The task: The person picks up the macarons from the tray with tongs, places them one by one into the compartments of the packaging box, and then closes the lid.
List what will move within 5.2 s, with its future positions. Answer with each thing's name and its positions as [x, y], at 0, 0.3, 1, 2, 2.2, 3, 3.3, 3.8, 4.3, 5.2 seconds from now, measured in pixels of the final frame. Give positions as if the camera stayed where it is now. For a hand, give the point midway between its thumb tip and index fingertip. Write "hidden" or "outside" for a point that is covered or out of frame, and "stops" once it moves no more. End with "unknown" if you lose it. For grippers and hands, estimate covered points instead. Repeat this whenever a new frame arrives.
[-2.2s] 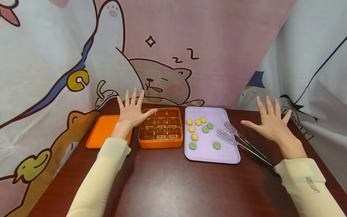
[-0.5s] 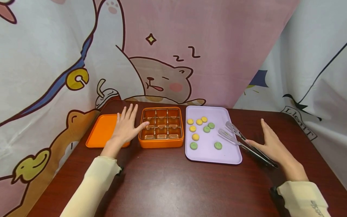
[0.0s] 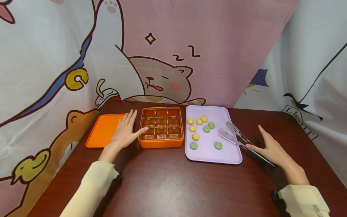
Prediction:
metal tongs: [247, 144] [247, 144] [247, 144] [244, 143] [243, 144] [242, 149] [242, 149] [242, 150] [241, 148] [226, 137]
green macaron: [219, 145] [219, 145] [219, 145] [219, 145] [219, 145] [219, 145] [219, 145] [219, 144] [219, 141] [205, 131]
left hand: [145, 119] [146, 123] [147, 129] stops
right hand: [258, 134] [256, 138] [251, 142] [249, 145] [250, 146] [249, 153] [250, 153] [250, 153] [249, 151] [234, 141]

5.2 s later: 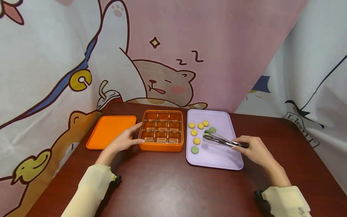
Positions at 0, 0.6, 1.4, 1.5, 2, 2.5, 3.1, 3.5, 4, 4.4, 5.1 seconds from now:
metal tongs: [228, 142] [212, 138] [200, 138] [200, 138] [197, 137] [202, 138] [209, 141] [213, 143] [215, 147] [216, 149] [217, 152]
green macaron: [207, 136] [192, 132] [180, 131] [179, 131] [174, 141] stops
right hand: [236, 146] [220, 141] [207, 141] [206, 141] [203, 141] [209, 141] [217, 144] [220, 147] [222, 151] [223, 153] [224, 155]

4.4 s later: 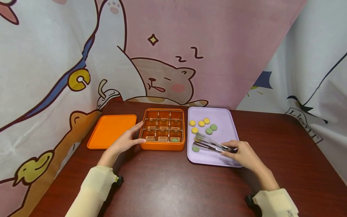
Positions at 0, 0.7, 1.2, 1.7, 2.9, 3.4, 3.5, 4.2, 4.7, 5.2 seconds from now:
metal tongs: [218, 147] [218, 150] [218, 151] [219, 151] [219, 146] [218, 142] [217, 140] [211, 134] [207, 132] [203, 131]
green macaron: [196, 148] [196, 148] [196, 148] [197, 147] [198, 140] [197, 134] [196, 133] [191, 126] [187, 124] [183, 122]
right hand: [225, 151] [225, 153] [226, 154] [227, 155] [227, 150] [225, 145] [225, 144] [219, 138] [214, 134] [209, 133]

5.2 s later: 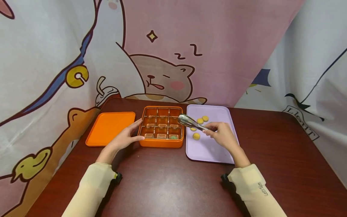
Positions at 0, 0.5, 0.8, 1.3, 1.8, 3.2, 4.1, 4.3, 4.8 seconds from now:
metal tongs: [202, 128] [197, 128] [196, 128] [196, 127] [197, 126] [210, 138] [217, 142] stops
green macaron: [182, 120] [179, 121] [178, 121] [177, 121] [174, 127] stops
right hand: [207, 130] [202, 130] [202, 130] [201, 129] [202, 129] [217, 141] [223, 145] stops

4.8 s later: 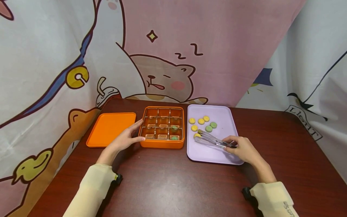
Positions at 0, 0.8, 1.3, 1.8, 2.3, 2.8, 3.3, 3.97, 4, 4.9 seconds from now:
metal tongs: [220, 143] [220, 143] [220, 143] [220, 140] [219, 136] [218, 132] [213, 127] [205, 123] [205, 123] [196, 120]
yellow macaron: [197, 136] [199, 135] [199, 134] [199, 131] [198, 126] [197, 121] [193, 117] [187, 113] [186, 113] [178, 110]
right hand: [228, 146] [228, 146] [228, 145] [228, 142] [227, 140] [225, 135] [220, 131] [213, 125] [212, 125] [201, 121]

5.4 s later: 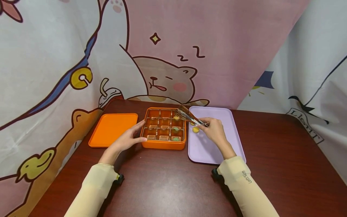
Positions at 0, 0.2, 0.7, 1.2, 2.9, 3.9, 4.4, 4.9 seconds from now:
metal tongs: [197, 121] [198, 121] [205, 122] [210, 125] [214, 133] [214, 135] stops
right hand: [202, 122] [203, 122] [210, 124] [217, 128] [222, 136] stops

